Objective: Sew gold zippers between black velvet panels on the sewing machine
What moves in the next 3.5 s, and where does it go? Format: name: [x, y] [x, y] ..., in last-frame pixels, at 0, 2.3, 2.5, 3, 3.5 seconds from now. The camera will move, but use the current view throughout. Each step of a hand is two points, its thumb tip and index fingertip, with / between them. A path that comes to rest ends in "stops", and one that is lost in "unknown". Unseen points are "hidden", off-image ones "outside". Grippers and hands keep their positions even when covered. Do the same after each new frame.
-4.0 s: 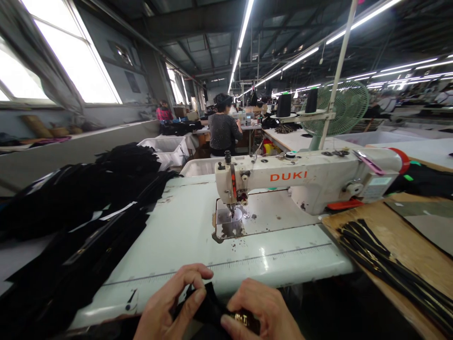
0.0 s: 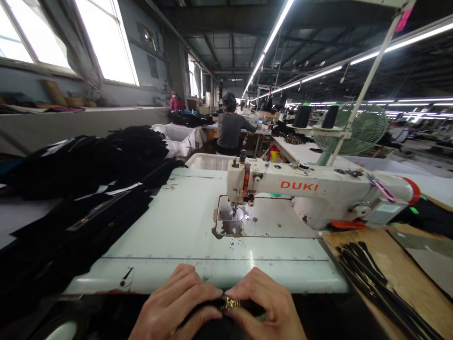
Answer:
black velvet panels joined by a gold zipper: [221, 319] [218, 296] [235, 309] [258, 319] [252, 338]
left hand: [221, 304]/[221, 301] [176, 247]/[178, 245] [212, 274]/[220, 252] [253, 290]/[250, 307] [251, 325]/[247, 331]
right hand: [224, 306]/[224, 310] [261, 295]/[251, 283] [258, 298]/[247, 286] [269, 314]/[264, 291] outside/[253, 316]

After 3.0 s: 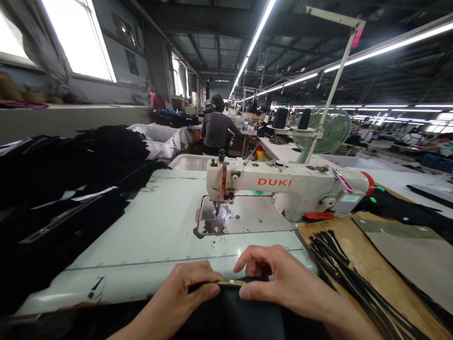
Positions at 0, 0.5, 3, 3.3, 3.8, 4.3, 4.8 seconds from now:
black velvet panels joined by a gold zipper: [228, 310] [217, 326] [188, 320] [188, 330] [182, 335] [181, 327] [168, 266]
left hand: [224, 284]/[223, 300] [219, 316]/[218, 323] unknown
right hand: [238, 303]/[234, 283] outside/[219, 306] [211, 337]/[211, 327] [212, 329]/outside [216, 336]/outside [208, 306]/[203, 312] [191, 280]/[191, 274]

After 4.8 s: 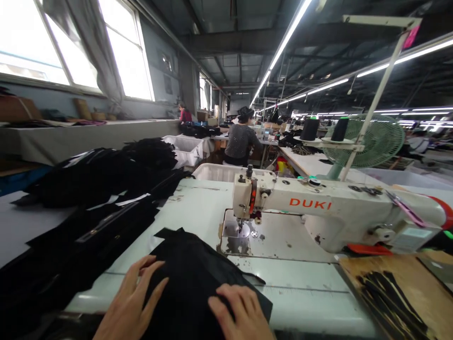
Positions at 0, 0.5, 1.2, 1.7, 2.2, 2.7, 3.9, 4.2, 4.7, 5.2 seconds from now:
black velvet panels joined by a gold zipper: [195, 288] [183, 278] [197, 272] [206, 280] [203, 281] [201, 276] [200, 275] [201, 276] [201, 280] [177, 259]
right hand: [218, 312]/[217, 303] [216, 278]/[209, 292] [219, 275]/[219, 294] [272, 258]/[268, 263] [233, 298]/[216, 277] [234, 295]/[217, 291] [237, 316]/[218, 317] [239, 321]/[216, 310] [234, 322]/[211, 318] [221, 273]/[212, 264]

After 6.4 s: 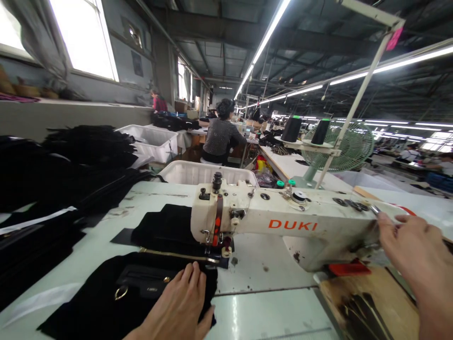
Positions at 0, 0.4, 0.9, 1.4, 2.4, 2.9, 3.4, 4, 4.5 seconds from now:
black velvet panels joined by a gold zipper: [156, 260] [151, 260] [149, 256] stops
pink thread snips: [342, 254] [330, 258] [211, 271] [211, 265] hidden hidden hidden hidden hidden
left hand: [206, 303]/[204, 276] [182, 271]/[200, 264] [189, 265]/[207, 260] [197, 257]/[196, 251] [195, 254]/[195, 254] [194, 253]/[194, 254] [188, 252]/[187, 255] stops

